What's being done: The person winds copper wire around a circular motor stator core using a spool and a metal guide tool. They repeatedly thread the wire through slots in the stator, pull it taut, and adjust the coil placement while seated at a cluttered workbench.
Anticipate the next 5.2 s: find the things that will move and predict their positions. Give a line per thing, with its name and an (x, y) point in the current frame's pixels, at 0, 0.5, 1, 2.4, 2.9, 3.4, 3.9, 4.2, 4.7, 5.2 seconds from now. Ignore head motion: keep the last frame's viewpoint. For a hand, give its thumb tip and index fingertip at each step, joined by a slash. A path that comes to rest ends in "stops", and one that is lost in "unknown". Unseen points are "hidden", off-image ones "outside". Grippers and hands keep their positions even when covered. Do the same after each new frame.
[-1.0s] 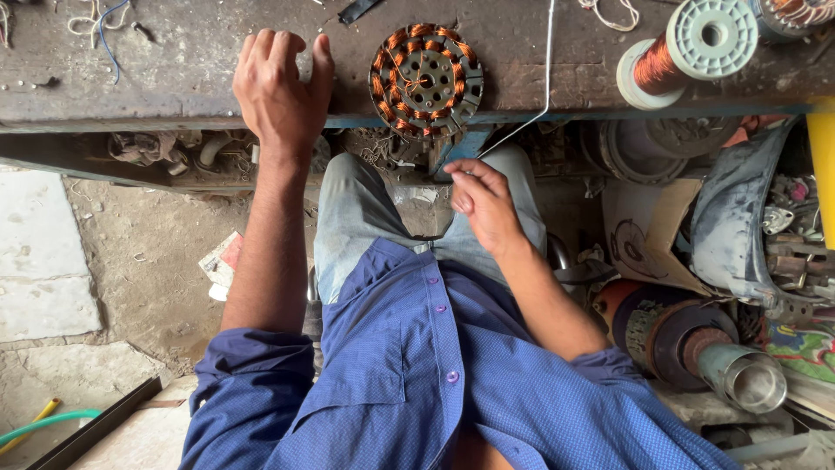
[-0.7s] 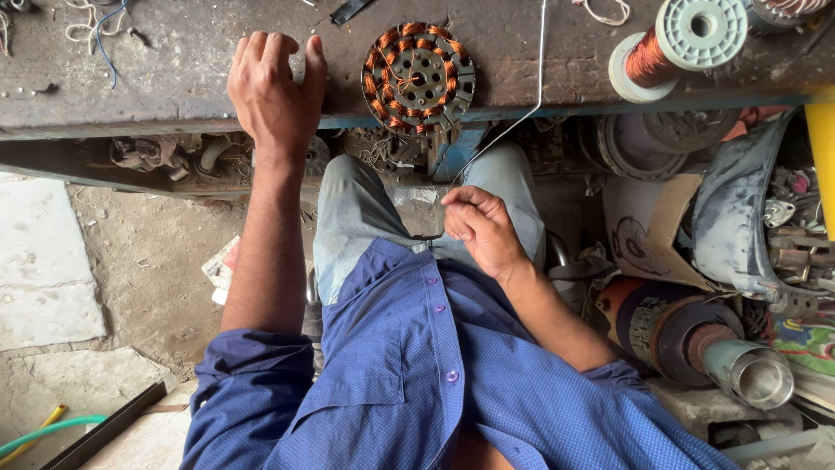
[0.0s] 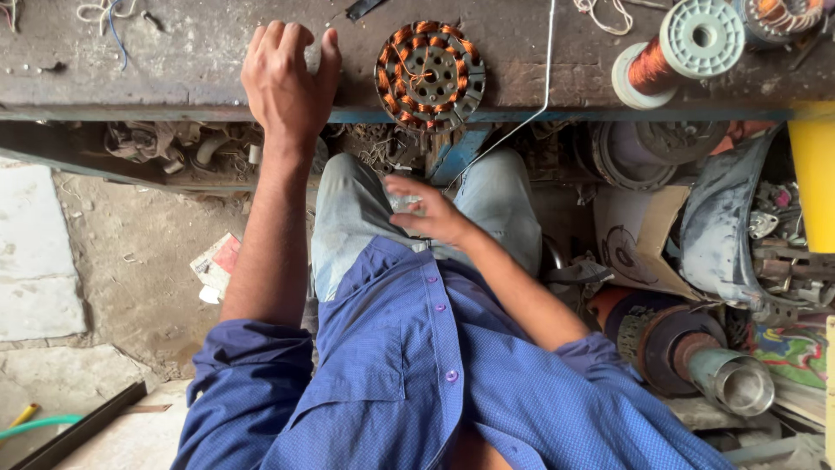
thin copper wire strand: (446, 189) (465, 160) (481, 163) (510, 143) (483, 157) (494, 165) (473, 178) (490, 158) (474, 171) (446, 142)
left hand: (325, 35)/(306, 51) (332, 32)/(307, 48) (332, 36)/(313, 52) (337, 39)/(314, 54) (342, 34)/(320, 47) (347, 30)/(327, 39) (357, 47)/(331, 53) (356, 41)/(335, 47) (356, 37)/(335, 46) (354, 34)/(332, 48)
right hand: (390, 215)/(384, 179) (418, 147)/(398, 150) (455, 165)/(442, 161) (497, 147)/(474, 153) (473, 165)/(448, 167) (442, 174)/(418, 173) (423, 201)/(422, 156) (453, 173)/(447, 139) (471, 194)/(454, 181) (450, 153)/(432, 147)

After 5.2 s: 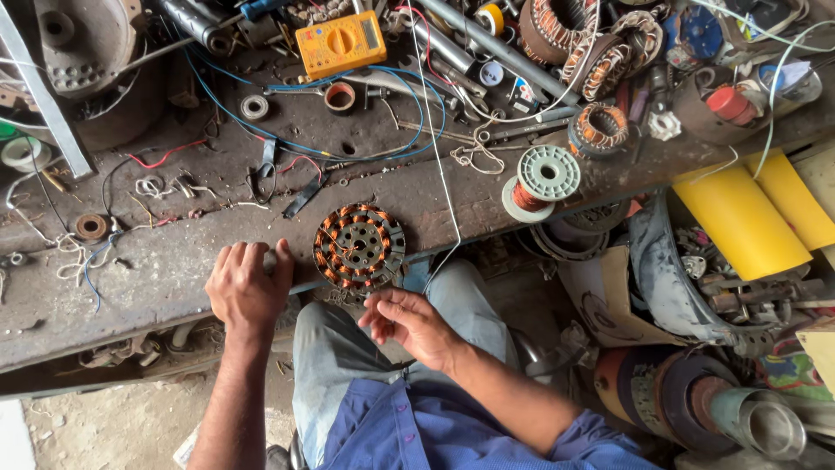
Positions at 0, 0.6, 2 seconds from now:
right hand: (384, 302)/(368, 302) (376, 294)/(365, 306) (392, 292)/(388, 290)

